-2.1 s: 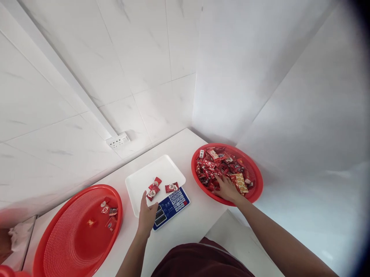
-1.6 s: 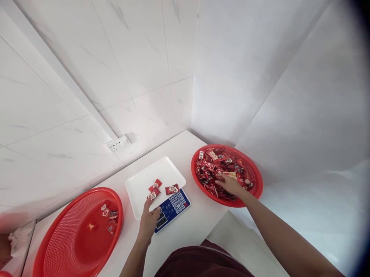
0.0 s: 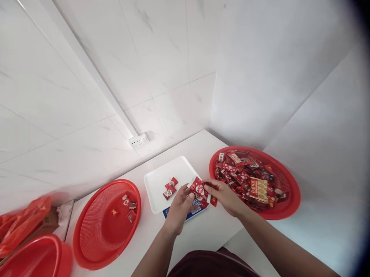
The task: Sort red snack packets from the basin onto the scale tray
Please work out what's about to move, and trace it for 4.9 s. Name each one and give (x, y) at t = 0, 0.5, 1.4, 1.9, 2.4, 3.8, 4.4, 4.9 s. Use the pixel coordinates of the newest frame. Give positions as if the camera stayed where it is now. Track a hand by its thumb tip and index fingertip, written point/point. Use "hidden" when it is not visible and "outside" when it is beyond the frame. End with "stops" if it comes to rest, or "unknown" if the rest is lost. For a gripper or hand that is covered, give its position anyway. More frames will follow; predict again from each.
bright red packet with white edges: (198, 189) (189, 194) (157, 199) (165, 203) (174, 198) (180, 196) (182, 195) (175, 193)
dark red packet with white circle: hidden hidden (192, 208) (186, 217) hidden (195, 188) (194, 190) (199, 196)
small orange-red packet: (213, 201) (204, 215) (208, 220) (202, 228) hidden (208, 204) (205, 206) (212, 211)
left hand: (193, 193)/(193, 184) (182, 188)/(188, 188) (155, 185)/(160, 189) (159, 189)/(167, 179) (165, 189)/(175, 185) (177, 193)/(177, 199) (176, 192)/(179, 198) (169, 192)/(172, 195)
right hand: (204, 186)/(198, 183) (189, 209)/(185, 189) (194, 212)/(188, 201) (188, 221)/(180, 208) unknown

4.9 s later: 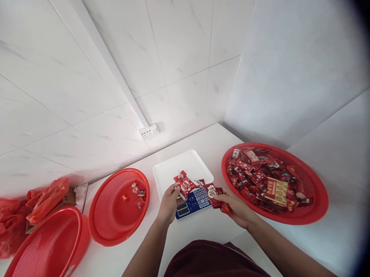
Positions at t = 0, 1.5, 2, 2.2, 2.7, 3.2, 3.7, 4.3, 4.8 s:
bright red packet with white edges: (186, 186) (179, 185) stops
dark red packet with white circle: (212, 192) (208, 218) (202, 225) (203, 223) (199, 215) (199, 226) (196, 202) (196, 201) (189, 186)
small orange-red packet: (225, 209) (231, 235) (228, 236) (228, 234) (222, 227) (225, 227) (222, 218) (222, 222) (210, 204)
maroon snack packet: hidden (216, 216) (213, 217) (213, 216) (211, 209) (209, 209) (213, 208) (213, 212) (209, 215)
left hand: (180, 185)/(183, 188) (202, 215)/(202, 215) (205, 225)/(200, 225) (203, 222)/(202, 221) (196, 213)/(197, 213) (199, 213)/(195, 201) (195, 208)/(197, 213) (190, 202)/(192, 208) (186, 204)/(186, 206)
right hand: (213, 195)/(211, 189) (209, 224)/(207, 218) (205, 221)/(208, 221) (206, 217)/(208, 218) (205, 211)/(204, 208) (202, 212)/(203, 213) (202, 198)/(203, 201) (202, 202)/(203, 205) (196, 185)/(196, 190)

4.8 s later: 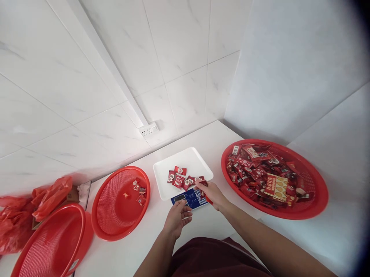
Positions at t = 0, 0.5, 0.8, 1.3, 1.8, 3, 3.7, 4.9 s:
small orange-red packet: (209, 200) (222, 234) (218, 238) (206, 209) (197, 205) (190, 168) stops
maroon snack packet: (207, 210) (203, 213) (200, 220) (191, 221) (184, 209) (198, 224) (202, 225) (201, 219)
left hand: (186, 200)/(186, 202) (194, 218)/(196, 222) (197, 214)/(195, 218) (193, 211)/(194, 214) (194, 207)/(195, 207) (204, 229)/(204, 226) (200, 222)/(201, 227) (198, 218)/(197, 219)
right hand: (196, 182)/(196, 187) (201, 219)/(198, 211) (198, 227)/(191, 207) (205, 209)/(204, 198) (199, 204)/(199, 206) (200, 222)/(200, 223) (201, 218)/(205, 224) (250, 180)/(245, 171)

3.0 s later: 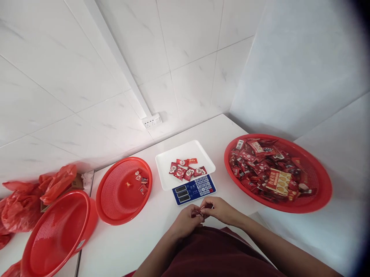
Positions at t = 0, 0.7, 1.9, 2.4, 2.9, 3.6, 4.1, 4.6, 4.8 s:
maroon snack packet: (199, 213) (203, 214) (202, 209) (202, 207) (197, 209) (171, 194) (174, 195) (186, 193) (196, 196)
left hand: (205, 218)/(204, 215) (201, 211)/(202, 216) (200, 207)/(198, 209) (200, 206)/(198, 207) (194, 207)/(192, 208) (170, 192)/(170, 193) (173, 192)/(173, 195) (181, 192)/(182, 189) (192, 196)/(191, 193)
right hand: (201, 211)/(201, 212) (203, 208)/(206, 213) (253, 173)/(248, 165) (253, 165)/(250, 163) (241, 168)/(243, 164) (237, 171)/(231, 164) (237, 172)/(232, 165) (221, 179)/(216, 178) (207, 189)/(203, 189)

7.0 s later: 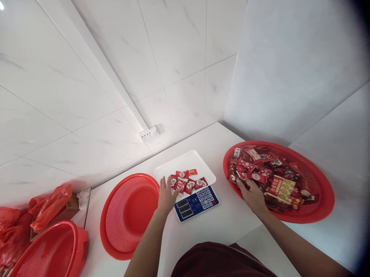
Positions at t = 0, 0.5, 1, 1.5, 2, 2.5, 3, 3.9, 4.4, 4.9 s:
dark red packet with white circle: (173, 182) (174, 181) (127, 219) stops
small red packet with white emblem: (181, 174) (181, 174) (181, 174) (177, 176) (129, 206) stops
dark red packet with white circle: (201, 183) (201, 183) (201, 183) (201, 183) (201, 183) (190, 180) (148, 194) (142, 203) stops
bright red packet with white edges: (180, 186) (177, 182) (148, 191) stops
dark red packet with white circle: (190, 185) (190, 185) (190, 185) (178, 179) (142, 228) stops
red and black snack packet: hidden hidden hidden (232, 178) (231, 177) (231, 177) (230, 180) (210, 197) (205, 198) (207, 203)
left hand: (176, 188)/(169, 177) (175, 185)/(176, 176) (185, 190)/(179, 173) (176, 182)/(180, 175) (187, 187)/(182, 173) (187, 184)/(191, 180) (155, 192)/(151, 188) (194, 193)/(193, 190) (201, 197)/(200, 199) (201, 203)/(200, 199)
right hand: (238, 180)/(239, 185) (238, 180)/(239, 184) (238, 180)/(238, 183) (238, 179)/(238, 182) (237, 179)/(237, 182) (238, 180)/(237, 183) (234, 181)/(231, 181) (212, 196)/(207, 191) (210, 195)/(211, 200) (212, 199)/(210, 197)

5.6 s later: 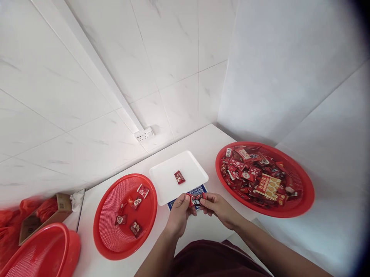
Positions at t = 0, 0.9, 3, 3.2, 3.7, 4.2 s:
red and black snack packet: (195, 201) (189, 209) (167, 181) stops
bunch of red snack packets: hidden hidden (260, 166) (230, 181) (202, 198) (199, 199)
left hand: (189, 194)/(192, 203) (180, 204)/(180, 206) (192, 197)/(191, 195) (202, 196)/(202, 193) (192, 198)/(191, 201) (186, 200)/(186, 199)
right hand: (199, 199)/(201, 205) (191, 217)/(190, 214) (252, 164)/(251, 162) (227, 172)/(225, 173) (200, 191)/(196, 192) (197, 194)/(194, 192)

